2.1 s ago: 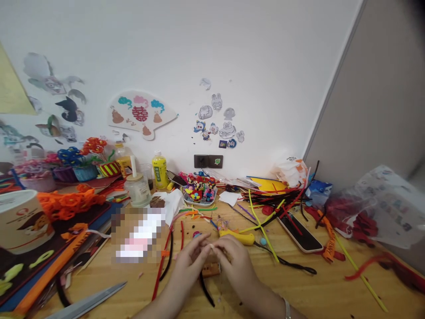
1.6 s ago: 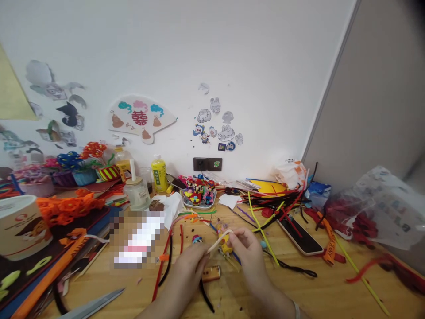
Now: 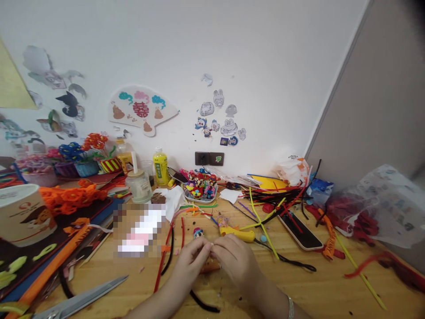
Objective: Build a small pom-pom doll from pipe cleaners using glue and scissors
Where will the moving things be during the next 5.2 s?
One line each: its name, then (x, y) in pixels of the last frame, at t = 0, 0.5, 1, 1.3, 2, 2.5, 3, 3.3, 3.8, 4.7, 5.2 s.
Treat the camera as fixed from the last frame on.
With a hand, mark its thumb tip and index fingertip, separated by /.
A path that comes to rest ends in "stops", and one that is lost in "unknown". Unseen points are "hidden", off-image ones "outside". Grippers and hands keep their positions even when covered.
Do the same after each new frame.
cream pipe cleaner: (212, 245) (213, 246) (213, 248) (213, 251) (214, 281) (215, 281) (215, 274) (213, 274) (211, 273) (219, 225) (214, 245)
left hand: (213, 243)/(210, 258) (213, 242)/(211, 256) (213, 242)/(211, 255) (214, 244)/(210, 258) (217, 245)/(214, 254) (215, 245)/(211, 255) (215, 244)/(211, 252) (214, 245)/(214, 250) (216, 244)/(216, 249) (211, 241)/(207, 255) (212, 243)/(212, 252)
right hand: (214, 253)/(207, 252) (217, 250)/(209, 253) (216, 247)/(211, 252) (215, 244)/(215, 249) (217, 247)/(210, 247) (216, 247)/(209, 249) (216, 245)/(212, 252) (215, 243)/(212, 251) (213, 242)/(217, 240) (217, 244)/(213, 235) (217, 245)/(214, 251)

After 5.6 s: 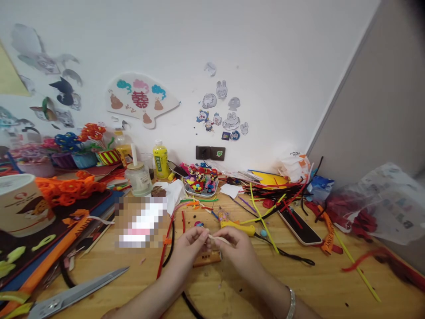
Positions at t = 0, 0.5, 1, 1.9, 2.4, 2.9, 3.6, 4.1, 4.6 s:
cream pipe cleaner: (218, 239) (229, 240) (226, 231) (227, 222) (226, 225) (222, 235) (219, 223) (220, 224) (223, 225)
left hand: (211, 230)/(210, 240) (212, 235)/(211, 242) (214, 236)/(209, 247) (215, 236)/(213, 244) (217, 238)/(212, 246) (217, 240)/(210, 251) (218, 244)/(217, 251) (217, 243)/(216, 254) (215, 242)/(210, 256)

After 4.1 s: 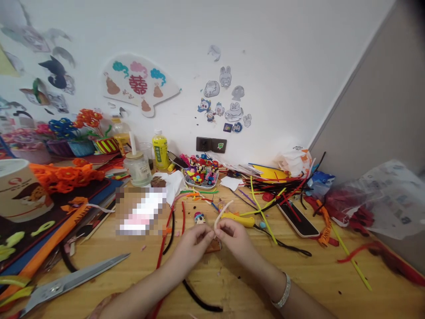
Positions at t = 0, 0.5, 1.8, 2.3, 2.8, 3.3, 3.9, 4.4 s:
cream pipe cleaner: (220, 215) (223, 217) (224, 215) (224, 216) (215, 213) (214, 232) (218, 234) (218, 233)
left hand: (217, 233)/(216, 243) (215, 232)/(210, 245) (216, 234)/(214, 245) (216, 237)/(216, 247) (216, 232)/(212, 241) (215, 231)/(214, 243) (218, 234)/(219, 229) (216, 233)/(216, 241)

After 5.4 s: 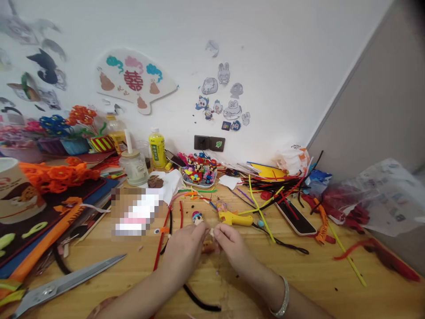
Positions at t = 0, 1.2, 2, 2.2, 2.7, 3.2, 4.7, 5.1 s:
cream pipe cleaner: (212, 233) (214, 233) (213, 232) (212, 234) (195, 247) (191, 244) (236, 235) (238, 234)
short black pipe cleaner: (199, 303) (199, 303) (199, 303) (199, 303) (199, 303) (222, 301) (227, 254) (227, 254)
left hand: (202, 232)/(207, 236) (209, 234)/(208, 241) (209, 235)/(212, 245) (211, 235)/(212, 245) (208, 219)/(206, 225) (202, 215)/(201, 217) (215, 228)/(213, 240) (215, 234)/(213, 247)
right hand: (213, 229)/(216, 242) (214, 228)/(217, 240) (213, 229)/(216, 234) (212, 230)/(217, 236) (211, 239)/(203, 230) (214, 295)/(213, 289) (213, 233)/(212, 237) (215, 231)/(217, 236)

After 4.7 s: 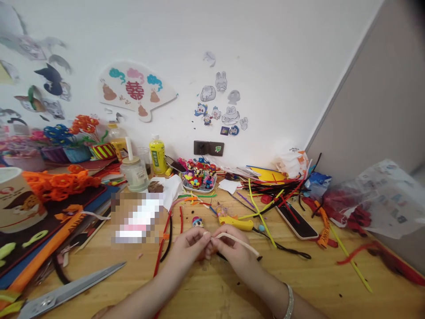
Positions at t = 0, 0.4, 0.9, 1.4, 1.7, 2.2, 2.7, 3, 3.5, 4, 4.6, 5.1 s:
cream pipe cleaner: (236, 240) (238, 238) (235, 235) (226, 231) (233, 233) (223, 232) (233, 231) (232, 235) (229, 234) (228, 230) (224, 231) (222, 253)
left hand: (214, 233)/(213, 245) (215, 239)/(212, 253) (212, 232)/(211, 241) (220, 246)/(212, 258) (215, 233)/(212, 242) (219, 247)/(210, 259) (218, 239)/(213, 243) (216, 238)/(214, 244) (216, 242)/(214, 252) (219, 241)/(213, 251) (217, 242)/(214, 253) (209, 236)/(206, 249)
right hand: (212, 238)/(212, 243) (215, 236)/(217, 242) (215, 236)/(214, 242) (214, 242)/(214, 246) (214, 238)/(215, 240) (211, 246)/(212, 246) (215, 235)/(216, 238) (214, 236)/(213, 239) (214, 238)/(213, 246) (215, 236)/(217, 247) (214, 236)/(218, 242) (209, 250)/(207, 261)

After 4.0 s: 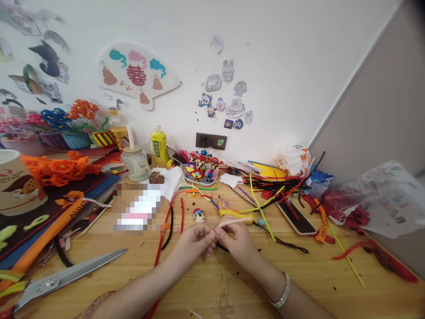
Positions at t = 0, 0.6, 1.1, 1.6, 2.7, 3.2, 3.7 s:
cream pipe cleaner: (230, 222) (226, 223) (224, 245) (228, 238) (177, 183) (185, 182) (187, 184)
left hand: (220, 233)/(214, 242) (220, 234)/(215, 244) (211, 227)/(208, 240) (215, 227)/(209, 237) (169, 188)/(171, 193) (177, 192)/(177, 197) (180, 191)/(178, 197)
right hand: (216, 228)/(218, 238) (216, 228)/(219, 233) (211, 241)/(209, 251) (217, 236)/(212, 245) (243, 207)/(238, 207) (212, 238)/(204, 238) (223, 230)/(214, 229)

